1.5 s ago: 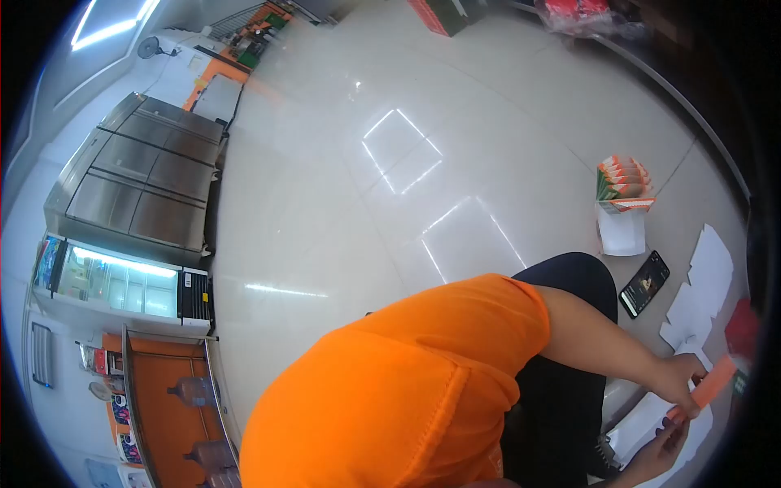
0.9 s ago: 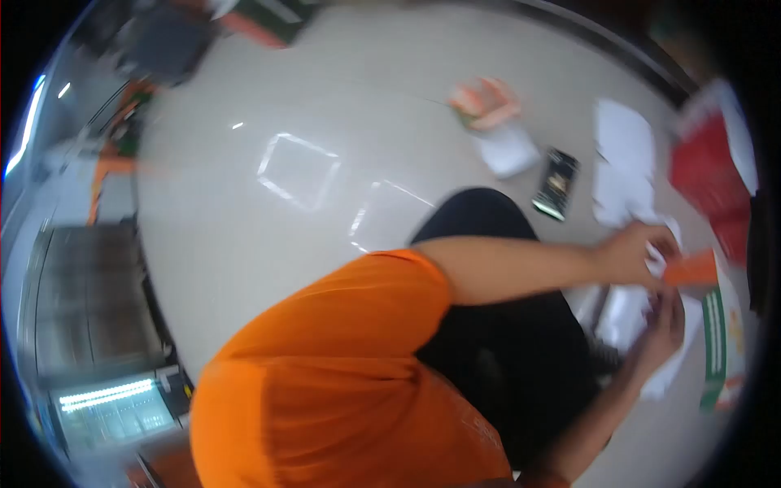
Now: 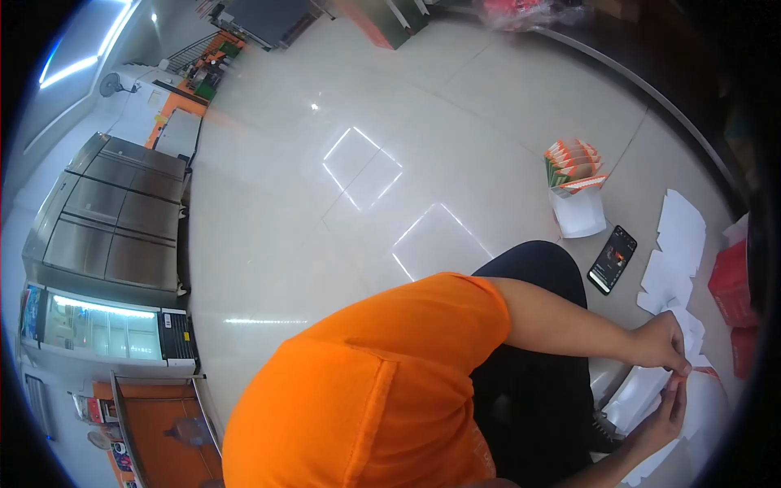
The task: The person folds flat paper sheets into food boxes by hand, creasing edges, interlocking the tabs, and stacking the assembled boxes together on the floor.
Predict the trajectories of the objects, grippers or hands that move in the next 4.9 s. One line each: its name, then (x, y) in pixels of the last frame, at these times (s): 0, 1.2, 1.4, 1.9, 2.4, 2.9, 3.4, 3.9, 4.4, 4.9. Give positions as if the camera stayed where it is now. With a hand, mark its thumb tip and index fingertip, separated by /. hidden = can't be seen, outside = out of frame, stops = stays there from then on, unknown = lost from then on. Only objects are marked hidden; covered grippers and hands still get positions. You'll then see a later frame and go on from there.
orange, green and white paper food box: (705, 396) (709, 394) (704, 398) (702, 400) (702, 404) (698, 406) (683, 430) (665, 377) (655, 384) (638, 401)
left hand: (679, 372)/(675, 367) (684, 365)/(685, 365) (685, 367)/(685, 367) (678, 374)/(684, 369) (676, 377)/(683, 371) (677, 372)/(681, 369) (667, 398)/(680, 390) (693, 352)/(691, 331) (673, 385)/(683, 369) (680, 373)/(685, 363)

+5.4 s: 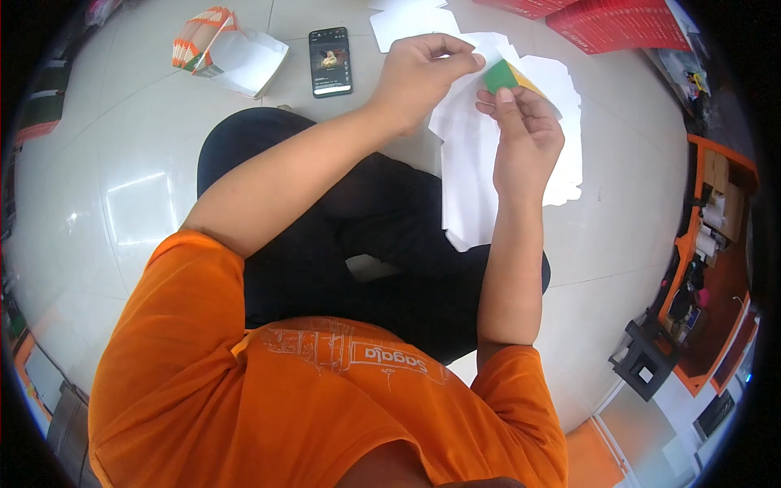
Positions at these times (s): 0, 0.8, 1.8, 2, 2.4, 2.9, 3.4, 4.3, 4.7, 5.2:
orange, green and white paper food box: (476, 146) (474, 147) (474, 151) (549, 97) (523, 89) (498, 118) (465, 138) (498, 132) (502, 133) (510, 145)
left hand: (480, 64)/(476, 58) (491, 84)/(491, 72) (495, 104)/(514, 87) (501, 103)/(528, 78) (487, 76)/(486, 58) (496, 86)/(493, 70) (494, 81)/(485, 73) (495, 75)/(494, 71) (504, 101)/(504, 88) (508, 109)/(513, 90)
right hand: (501, 89)/(502, 85) (501, 91)/(497, 86) (510, 87)/(507, 79) (529, 83)/(518, 77) (458, 105)/(489, 74) (503, 96)/(512, 80) (484, 90)/(488, 80) (506, 85)/(505, 84) (512, 90)/(513, 85) (520, 92)/(521, 87)

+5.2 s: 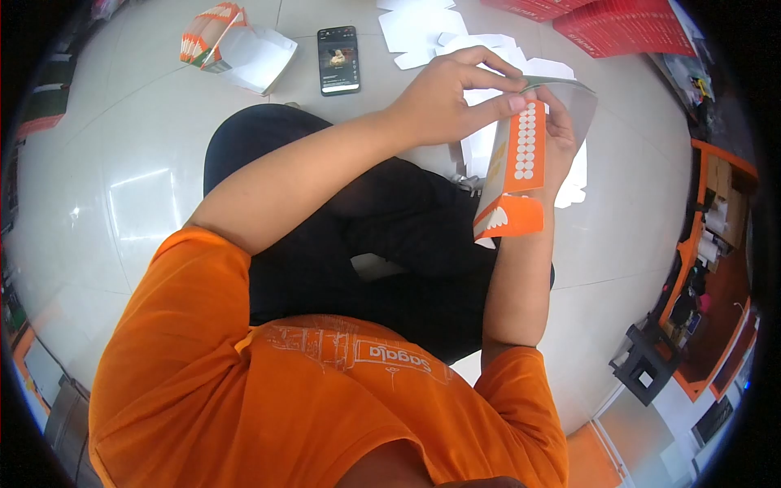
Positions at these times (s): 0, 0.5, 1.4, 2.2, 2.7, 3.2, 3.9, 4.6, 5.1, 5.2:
orange, green and white paper food box: (519, 146) (509, 140) (543, 139) (487, 114) (478, 138) (485, 138) (474, 136) (465, 129) (495, 124) (496, 117)
left hand: (517, 110)/(523, 92) (516, 106)/(525, 89) (510, 83)/(496, 81) (475, 26)/(465, 7) (494, 52)/(493, 45) (489, 61)/(497, 43) (498, 66)/(497, 56) (501, 66)/(489, 56) (518, 104)/(520, 70) (513, 108)/(517, 76)
right hand: (529, 94)/(530, 89) (523, 100)/(532, 91) (521, 110)/(531, 96) (567, 99)/(540, 93) (552, 95)/(538, 100) (546, 110)/(551, 89) (549, 100)/(550, 103) (547, 101)/(556, 99) (539, 95)/(536, 97) (535, 96)/(532, 95)

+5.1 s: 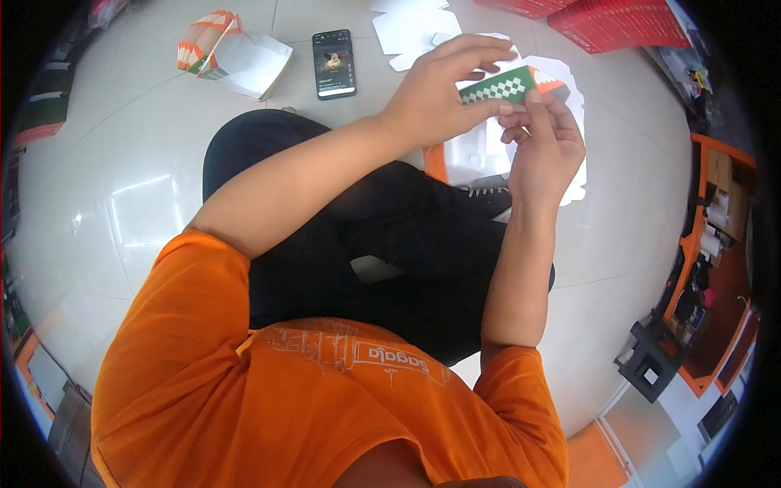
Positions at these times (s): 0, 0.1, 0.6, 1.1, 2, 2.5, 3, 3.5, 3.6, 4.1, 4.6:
orange, green and white paper food box: (488, 122) (489, 115) (479, 134) (485, 134) (475, 137) (466, 135) (504, 86) (486, 125) (484, 131) (473, 137) (472, 144)
left hand: (510, 101)/(511, 67) (505, 105)/(508, 73) (504, 102)/(501, 74) (509, 96)/(503, 75) (496, 76)/(498, 64) (499, 80)/(493, 68) (491, 68)/(483, 44) (486, 70)/(478, 54) (494, 80)/(484, 63) (493, 77)/(475, 70) (485, 80)/(481, 65)
right hand: (531, 91)/(529, 93) (527, 92)/(524, 92) (523, 90)/(516, 84) (521, 90)/(520, 85) (505, 85)/(506, 81) (507, 79)/(496, 74) (502, 82)/(483, 74) (569, 98)/(569, 90) (545, 94)/(542, 86) (523, 98)/(508, 88) (506, 97)/(520, 104)

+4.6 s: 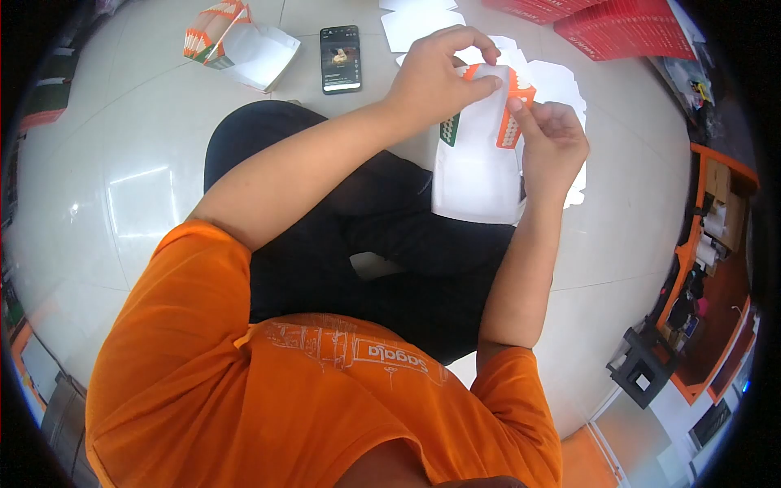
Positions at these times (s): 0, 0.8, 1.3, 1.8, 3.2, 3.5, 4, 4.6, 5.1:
orange, green and white paper food box: (480, 144) (479, 140) (475, 139) (475, 139) (468, 147) (468, 137) (470, 103) (469, 144) (459, 153)
left hand: (497, 81)/(493, 66) (495, 81)/(493, 71) (490, 80)/(490, 74) (492, 84)/(491, 78) (491, 88)/(489, 85) (498, 86)/(496, 78) (492, 71)/(492, 45) (494, 47)/(492, 50) (508, 68)/(495, 63)
right hand: (516, 99)/(528, 107) (517, 92)/(518, 87) (517, 92)/(521, 88) (520, 92)/(523, 91) (504, 97)/(509, 96) (509, 91)/(518, 92) (510, 93)/(529, 97) (517, 95)/(530, 84) (512, 86)/(514, 91)

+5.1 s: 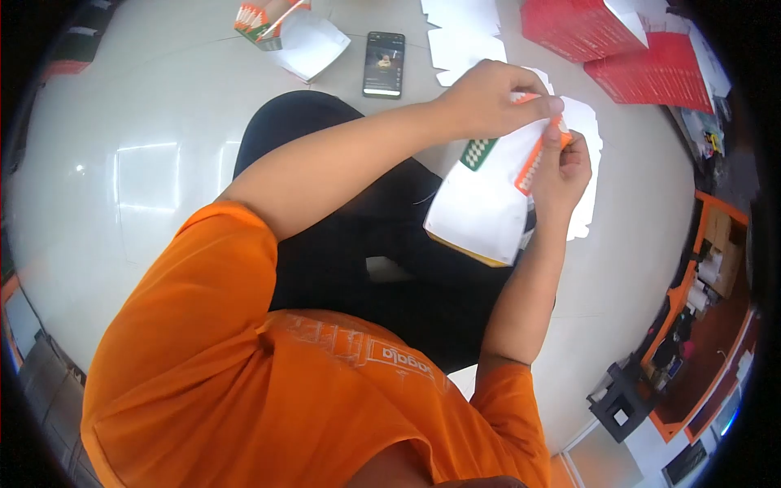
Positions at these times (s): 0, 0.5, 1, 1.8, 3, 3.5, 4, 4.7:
orange, green and white paper food box: (494, 177) (462, 122) (401, 59) (299, 24) (321, 33) stops
left hand: (552, 110)/(538, 101) (540, 54)/(529, 26) (272, 18)/outside (236, 12)/(239, 7) (408, 43)/(393, 25) (418, 34)/(400, 17) (411, 28)/(391, 18) (417, 16)/(394, 10)
right hand: (550, 124)/(548, 128) (444, 163)/(513, 102) (386, 104)/(433, 57) (281, 88)/(321, 24) (517, 150)/(531, 141) (512, 150)/(528, 140) (478, 171)/(498, 166) (509, 166)/(512, 164)

